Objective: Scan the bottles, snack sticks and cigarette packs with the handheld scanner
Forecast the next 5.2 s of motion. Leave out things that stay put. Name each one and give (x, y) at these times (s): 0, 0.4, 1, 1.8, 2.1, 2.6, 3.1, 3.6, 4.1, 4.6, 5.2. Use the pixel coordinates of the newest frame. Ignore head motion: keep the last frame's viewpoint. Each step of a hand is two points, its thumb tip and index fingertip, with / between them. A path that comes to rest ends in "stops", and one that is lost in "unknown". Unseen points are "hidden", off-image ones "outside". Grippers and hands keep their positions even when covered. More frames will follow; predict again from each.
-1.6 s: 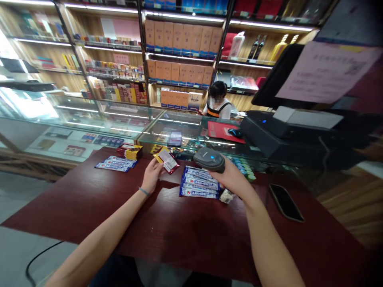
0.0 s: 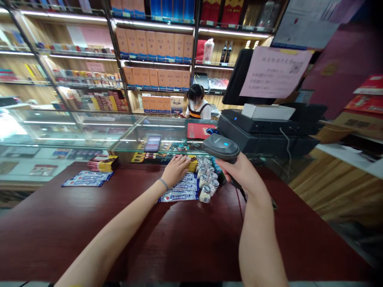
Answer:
handheld barcode scanner: (222, 148) (189, 157) (155, 183) (161, 175) (156, 183) (158, 179) (187, 157) (224, 147) (235, 146) (230, 145) (191, 156)
yellow and red packet: (104, 158) (104, 158) (109, 159) (122, 171) (128, 173) (128, 172) (137, 162) (181, 157) (192, 159) (189, 161) (189, 161)
left hand: (188, 171)/(193, 161) (129, 166)/(133, 161) (109, 170)/(113, 159) (110, 173)/(113, 170) (116, 177)/(119, 171) (120, 175)/(119, 171) (133, 166)/(131, 163) (176, 163)/(175, 159) (188, 166)/(188, 159) (188, 168)/(189, 160) (131, 168)/(129, 162)
right hand: (213, 160)/(217, 155) (180, 169)/(184, 169) (154, 195)/(152, 182) (159, 186)/(161, 175) (157, 194)/(158, 180) (160, 191)/(160, 180) (184, 169)/(185, 158) (215, 158)/(220, 157) (225, 157)/(232, 158) (220, 157)/(226, 158) (181, 167)/(187, 171)

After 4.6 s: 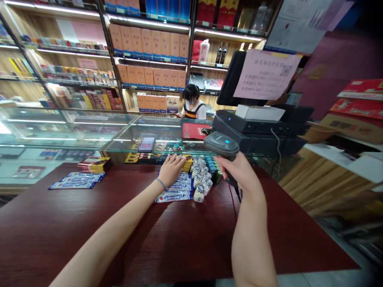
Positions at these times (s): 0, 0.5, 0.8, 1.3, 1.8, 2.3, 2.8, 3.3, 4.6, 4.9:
handheld barcode scanner: (222, 145) (184, 156) (162, 169) (162, 168) (162, 167) (152, 184) (154, 178) (192, 150) (225, 142) (204, 146)
yellow and red packet: (96, 160) (96, 160) (96, 160) (100, 162) (110, 162) (125, 170) (126, 171) (138, 166) (187, 158) (182, 161)
left hand: (182, 168)/(183, 160) (124, 168)/(121, 163) (105, 169)/(105, 160) (100, 170)/(108, 162) (100, 164)/(102, 160) (113, 172)/(116, 168) (120, 173)/(119, 168) (135, 166)/(136, 163) (187, 167)/(193, 159) (168, 169)/(170, 156)
right hand: (213, 156)/(219, 158) (174, 167)/(180, 171) (155, 179)/(156, 179) unknown

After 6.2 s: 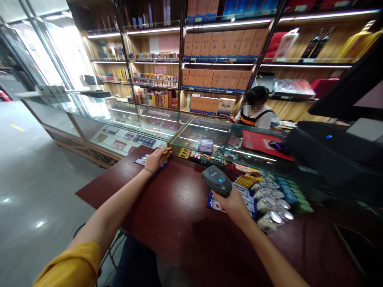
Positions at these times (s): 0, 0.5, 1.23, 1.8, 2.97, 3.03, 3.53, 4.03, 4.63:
handheld barcode scanner: (217, 181) (220, 179) (212, 185) (268, 171) (367, 182) (365, 181) (323, 173) (235, 177) (212, 181)
yellow and red packet: (166, 150) (180, 163) (182, 165) (195, 163) (255, 171) (256, 172) (247, 172) stops
left hand: (164, 155)/(167, 150) (173, 163)/(177, 160) (175, 165)/(178, 162) (194, 166)/(191, 164) (248, 179)/(259, 175) (248, 180)/(260, 175) (220, 174)/(225, 164) (166, 162)/(170, 154) (170, 159)/(171, 155)
right hand: (213, 191)/(213, 179) (217, 190)/(220, 180) (213, 198)/(213, 185) (263, 181)/(263, 169) (344, 191)/(351, 194) (342, 190)/(350, 193) (298, 182)/(308, 193) (226, 185)/(227, 183) (208, 191)/(209, 180)

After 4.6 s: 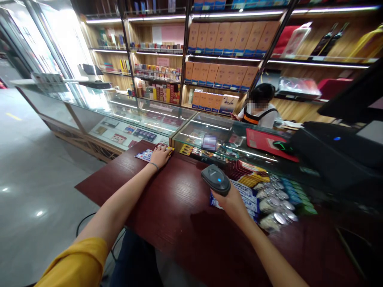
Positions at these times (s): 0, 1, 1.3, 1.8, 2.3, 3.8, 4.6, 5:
handheld barcode scanner: (215, 179) (214, 181) (214, 182) (244, 174) (325, 175) hidden (225, 180) (222, 180)
yellow and red packet: (168, 149) (186, 162) (187, 163) (193, 161) (226, 156) (251, 170) stops
left hand: (172, 155)/(173, 151) (180, 165)/(182, 161) (182, 165)/(183, 161) (191, 165)/(188, 161) (227, 157)/(226, 153) (232, 172)/(234, 165) (170, 160)/(168, 150) (171, 158)/(171, 151)
right hand: (212, 190)/(213, 178) (214, 191)/(217, 178) (215, 194)/(215, 184) (239, 186)/(241, 173) (308, 186)/(312, 182) unknown

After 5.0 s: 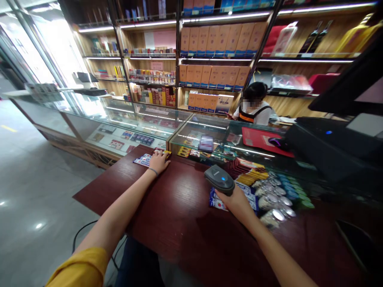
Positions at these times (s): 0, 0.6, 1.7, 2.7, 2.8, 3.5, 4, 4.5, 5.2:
handheld barcode scanner: (220, 180) (227, 176) (232, 176) (370, 176) (377, 178) (377, 176) (299, 169) (223, 178) (217, 179)
yellow and red packet: (165, 153) (176, 155) (186, 163) (257, 166) (257, 166) (249, 165) stops
left hand: (169, 161)/(169, 154) (165, 157)/(172, 154) (186, 167)/(181, 163) (257, 173)/(258, 166) (260, 176)/(265, 170) (259, 177)/(272, 171) (212, 169)/(215, 159) (169, 163)/(168, 154) (165, 155)/(168, 151)
right hand: (215, 190)/(216, 181) (221, 187)/(223, 178) (231, 189)/(232, 177) (342, 188)/(356, 194) (347, 187)/(361, 194) (344, 187)/(358, 196) (280, 179)/(288, 190) (217, 189)/(217, 179) (214, 191)/(214, 177)

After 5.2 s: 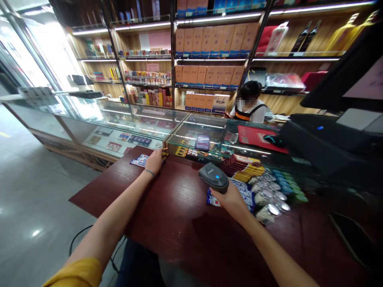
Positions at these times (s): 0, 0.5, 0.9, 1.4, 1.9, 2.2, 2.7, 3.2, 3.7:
handheld barcode scanner: (214, 177) (215, 176) (209, 182) (215, 178) (246, 169) (288, 167) (377, 175) (380, 174) (330, 166)
yellow and red packet: (165, 151) (174, 157) (179, 162) (180, 162) (191, 160) (220, 153) (273, 163) (276, 164) (271, 164)
left hand: (162, 155)/(165, 151) (161, 160)/(164, 155) (166, 164)/(168, 159) (175, 163)/(172, 160) (185, 156)/(184, 153) (210, 153)/(209, 147) (253, 163)/(255, 157) (267, 172)/(266, 165) (219, 161)/(218, 157)
right hand: (211, 188)/(211, 175) (212, 187)/(214, 177) (210, 195)/(210, 183) (214, 191)/(214, 179) (245, 183)/(241, 169) (281, 181)/(278, 168) (349, 187)/(365, 199) (350, 185)/(369, 202) (292, 177)/(301, 188)

